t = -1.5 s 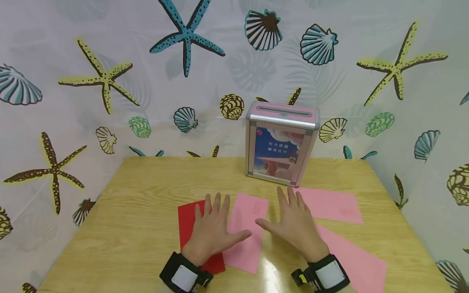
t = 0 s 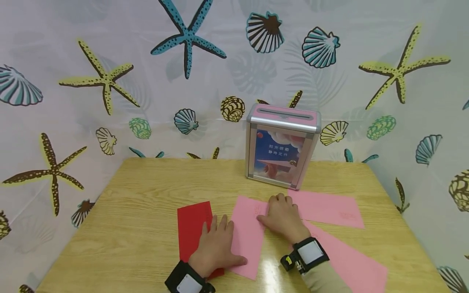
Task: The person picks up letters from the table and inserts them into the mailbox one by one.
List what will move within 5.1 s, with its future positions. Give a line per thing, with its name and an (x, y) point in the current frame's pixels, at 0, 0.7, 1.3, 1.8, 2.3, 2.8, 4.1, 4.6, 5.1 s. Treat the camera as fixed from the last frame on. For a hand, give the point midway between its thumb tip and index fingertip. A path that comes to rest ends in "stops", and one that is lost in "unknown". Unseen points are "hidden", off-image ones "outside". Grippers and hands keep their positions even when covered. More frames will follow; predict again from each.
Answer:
pink envelope: (245, 235) (246, 233) (250, 208) (253, 197) (264, 172) (276, 133) (297, 75) (298, 79) (296, 86)
left hand: (241, 236) (241, 234) (233, 211) (238, 205) (250, 179) (258, 141) (276, 93) (277, 94) (275, 97)
right hand: (264, 207) (261, 219) (263, 200) (262, 197) (274, 178) (287, 136) (307, 85) stops

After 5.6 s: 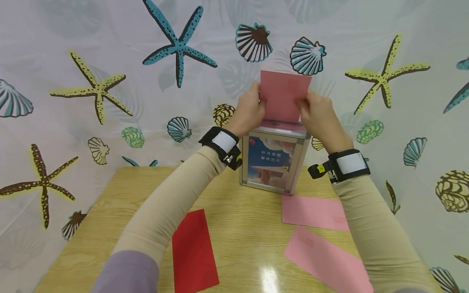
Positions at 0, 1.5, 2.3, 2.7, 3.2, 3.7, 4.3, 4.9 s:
pink envelope: (281, 107) (279, 114) (278, 118) (277, 119) hidden hidden hidden hidden
left hand: (265, 96) (265, 102) (267, 109) (266, 113) (266, 128) (255, 172) (246, 207) (242, 230)
right hand: (295, 102) (293, 110) (290, 118) (288, 122) (294, 135) (283, 171) (266, 207) (275, 230)

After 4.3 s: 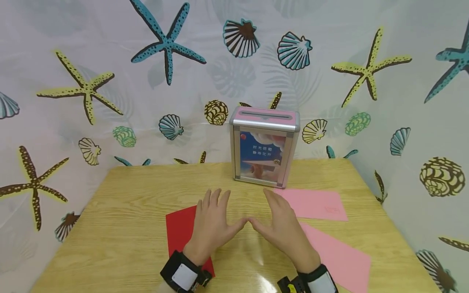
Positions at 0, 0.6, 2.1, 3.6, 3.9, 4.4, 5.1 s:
red envelope: (183, 239) (183, 239) (183, 239) (183, 239) (194, 236) (192, 238) (196, 239)
left hand: (238, 202) (235, 224) (183, 217) (196, 211) (194, 207) (189, 204) (181, 204)
right hand: (258, 201) (267, 223) (219, 246) (209, 260) (210, 261) (211, 259) (219, 254)

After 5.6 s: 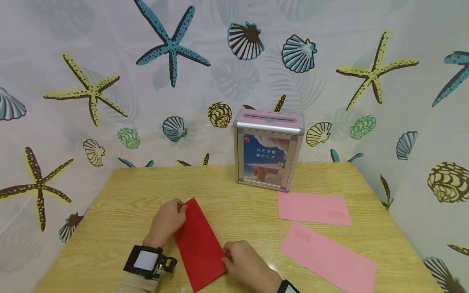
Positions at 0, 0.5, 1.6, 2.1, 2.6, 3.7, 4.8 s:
red envelope: (199, 245) (206, 232) (234, 185) (240, 178) (252, 184) (265, 175) (277, 144)
left hand: (189, 205) (190, 194) (225, 217) (229, 209) (234, 212) (246, 187) (252, 146)
right hand: (224, 255) (234, 243) (253, 209) (257, 206) (266, 203) (282, 183) (294, 147)

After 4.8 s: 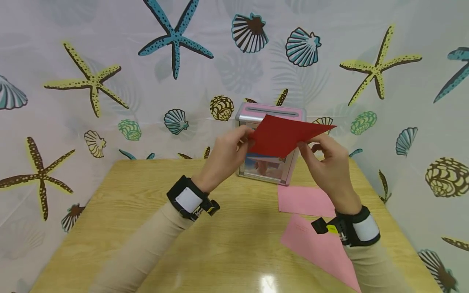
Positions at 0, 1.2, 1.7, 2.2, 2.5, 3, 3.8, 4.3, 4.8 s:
red envelope: (281, 138) (282, 96) (278, 97) (277, 95) (276, 96) (281, 93) (278, 94) (276, 100) (276, 103)
left hand: (255, 140) (263, 97) (262, 98) (262, 98) (263, 99) (261, 100) (264, 97) stops
right hand: (297, 141) (304, 95) (299, 100) (298, 100) (300, 97) (300, 98) (302, 90) stops

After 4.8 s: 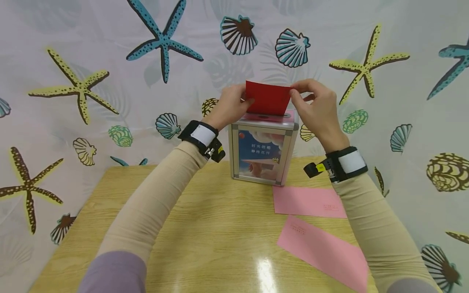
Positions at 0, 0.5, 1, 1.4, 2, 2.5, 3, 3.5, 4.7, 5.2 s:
pink envelope: (323, 252) (323, 252) (323, 252) (323, 252) (323, 252) (323, 252) (323, 252) (323, 252) (324, 247) (303, 251)
left hand: (256, 99) (256, 101) (258, 99) (257, 103) (256, 116) (236, 176) (230, 198) (242, 214) (293, 254) (267, 258)
right hand: (291, 92) (289, 97) (286, 99) (284, 105) (287, 122) (279, 170) (273, 202) (264, 207) (331, 240) (314, 246)

